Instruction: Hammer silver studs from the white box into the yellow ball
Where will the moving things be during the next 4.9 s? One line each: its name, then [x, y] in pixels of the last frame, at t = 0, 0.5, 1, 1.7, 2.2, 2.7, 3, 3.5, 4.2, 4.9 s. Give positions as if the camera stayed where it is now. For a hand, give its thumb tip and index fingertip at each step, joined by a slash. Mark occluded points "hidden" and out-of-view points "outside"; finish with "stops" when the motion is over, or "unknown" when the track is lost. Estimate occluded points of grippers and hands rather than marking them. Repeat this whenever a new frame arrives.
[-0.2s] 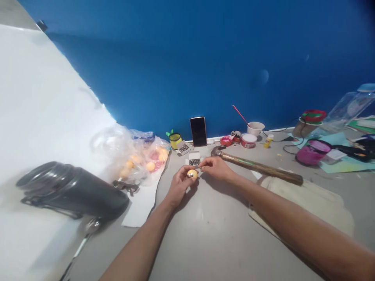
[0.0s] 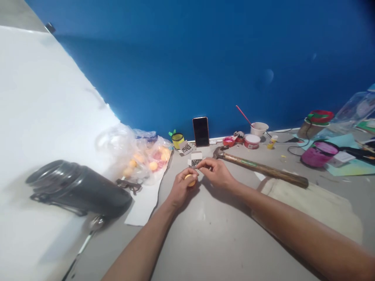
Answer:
small silver stud: [196, 168] [195, 173] [198, 176] [199, 173] [199, 174] [198, 175] [200, 175] [198, 176] stops
left hand: [197, 175]/[196, 176] [196, 176]/[196, 177] [197, 177]/[198, 179] [201, 179]/[197, 170] [204, 178]/[200, 173] [203, 180]/[201, 176] [199, 180]/[196, 174] [201, 180]/[201, 176] [202, 179]/[200, 178] [197, 180]/[197, 180]
right hand: [201, 168]/[196, 170] [199, 174]/[193, 174] [201, 176]/[198, 177] [199, 174]/[200, 173] [198, 176]/[200, 175] [198, 178]/[201, 177] [199, 176]/[201, 175] [198, 179]/[200, 178] [196, 181]/[200, 180] [196, 179]/[198, 181]

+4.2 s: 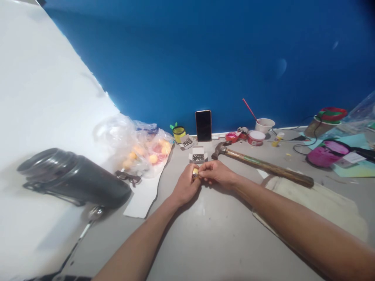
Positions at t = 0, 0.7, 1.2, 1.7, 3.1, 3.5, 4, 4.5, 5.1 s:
wooden-handled claw hammer: [262, 165] [262, 165] [262, 165] [256, 159] [240, 161] [267, 170] [261, 169] stops
left hand: [203, 174]/[201, 174] [198, 175]/[198, 175] [199, 176]/[196, 169] [200, 175]/[195, 168] [197, 176]/[194, 170] [196, 173]/[192, 166] stops
right hand: [197, 177]/[200, 175] [197, 175]/[199, 176] [214, 158]/[213, 158] [223, 150]/[228, 146] [209, 157]/[211, 158] [227, 152]/[230, 152] [220, 153]/[221, 151] [198, 158]/[197, 158] [199, 156]/[199, 157]

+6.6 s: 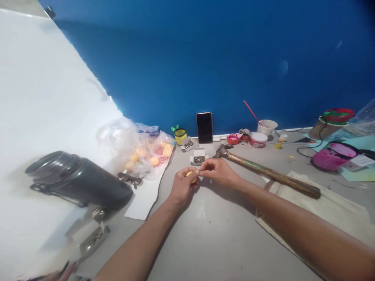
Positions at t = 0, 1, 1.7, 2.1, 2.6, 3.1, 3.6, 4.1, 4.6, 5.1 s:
wooden-handled claw hammer: [265, 171] [265, 171] [265, 171] [265, 171] [265, 171] [264, 171] [242, 164] [248, 160] [243, 159] [248, 160]
left hand: [200, 170]/[198, 175] [204, 177]/[201, 170] [205, 176]/[203, 172] [203, 177]/[202, 173] [201, 178]/[203, 172] [200, 177]/[197, 166] [200, 175]/[197, 171] stops
right hand: [200, 173]/[202, 173] [200, 174]/[202, 172] [200, 177]/[201, 175] [201, 177]/[202, 176] [199, 177]/[201, 175] [226, 159]/[231, 155] [211, 158]/[212, 153] stops

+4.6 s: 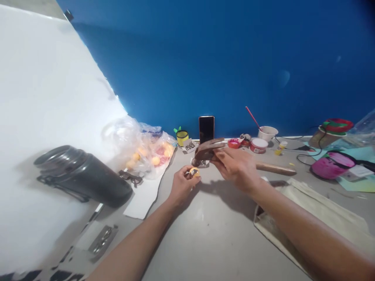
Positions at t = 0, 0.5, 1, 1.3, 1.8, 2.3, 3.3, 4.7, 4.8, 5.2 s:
yellow studded ball: [195, 173] [195, 174] [194, 171] [192, 171] [190, 171] [186, 169] [183, 169] [188, 168] [188, 168] [198, 175]
wooden-handled claw hammer: [244, 162] [249, 164] [272, 175] stops
small silver stud: hidden hidden hidden hidden hidden hidden hidden [196, 157] [196, 159] [208, 172]
left hand: [201, 179]/[197, 172] [201, 180]/[198, 172] [197, 174]/[198, 168] [194, 171]/[196, 167] [192, 168]/[194, 167] [185, 162]/[190, 165] [178, 163]/[187, 165] [194, 172]/[191, 163] [194, 173]/[191, 164] [205, 181]/[200, 170]
right hand: [211, 159]/[213, 158] [213, 159]/[214, 157] [231, 157]/[232, 153] [230, 159]/[232, 157] [213, 156]/[214, 158] [199, 163]/[199, 164] [199, 162]/[199, 161] [196, 159]/[196, 159] [197, 162]/[198, 161] [207, 176]/[209, 175]

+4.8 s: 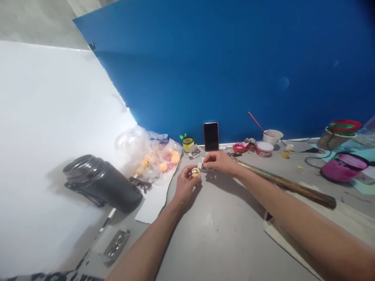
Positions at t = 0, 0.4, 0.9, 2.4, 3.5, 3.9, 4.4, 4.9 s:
yellow studded ball: [195, 173] [205, 179] [208, 181] [207, 183] [204, 178] stops
wooden-handled claw hammer: [278, 180] [278, 180] [278, 180] [278, 180] [276, 179] [280, 173] [257, 167] [253, 167]
small silver stud: [203, 164] [215, 177] [213, 179] [211, 181] hidden hidden hidden hidden
left hand: [201, 177]/[198, 169] [213, 185]/[206, 174] [215, 187]/[211, 177] [214, 187]/[211, 181] [211, 183]/[207, 174] [208, 178]/[204, 173] [208, 179]/[204, 174] [208, 181]/[203, 175]
right hand: [204, 167]/[204, 166] [214, 180]/[216, 179] [214, 180]/[215, 181] [210, 183]/[213, 184] [233, 164]/[236, 162] [240, 162]/[245, 157] [226, 163]/[225, 158] [224, 163]/[223, 159]

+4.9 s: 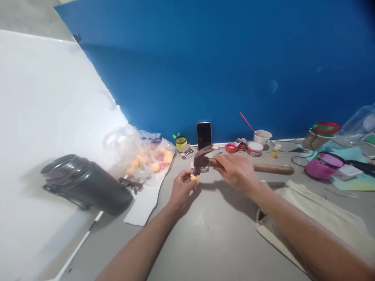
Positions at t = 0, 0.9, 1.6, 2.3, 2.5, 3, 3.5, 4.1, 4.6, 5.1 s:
yellow studded ball: [195, 179] [192, 178] [191, 180] [193, 177] [194, 177] [196, 177] [190, 174] [189, 173] [187, 174] [191, 183]
wooden-handled claw hammer: [243, 166] [240, 168] [238, 172] [276, 174] [272, 178] [270, 181] stops
small silver stud: hidden hidden hidden hidden hidden hidden hidden hidden [194, 166] [196, 174]
left hand: [200, 181]/[196, 174] [197, 182]/[193, 176] [197, 184]/[193, 177] [200, 180]/[199, 172] [201, 180]/[199, 173] [202, 182]/[198, 171] [195, 179]/[191, 170] [196, 178]/[191, 169] [190, 173]/[189, 169] [198, 177]/[196, 177]
right hand: [216, 162]/[215, 158] [214, 165]/[214, 163] [213, 168]/[213, 162] [236, 165]/[237, 164] [234, 167]/[237, 167] [226, 163]/[227, 162] [200, 167]/[199, 168] [197, 168]/[196, 169] [197, 166]/[195, 167] [198, 177]/[194, 177]

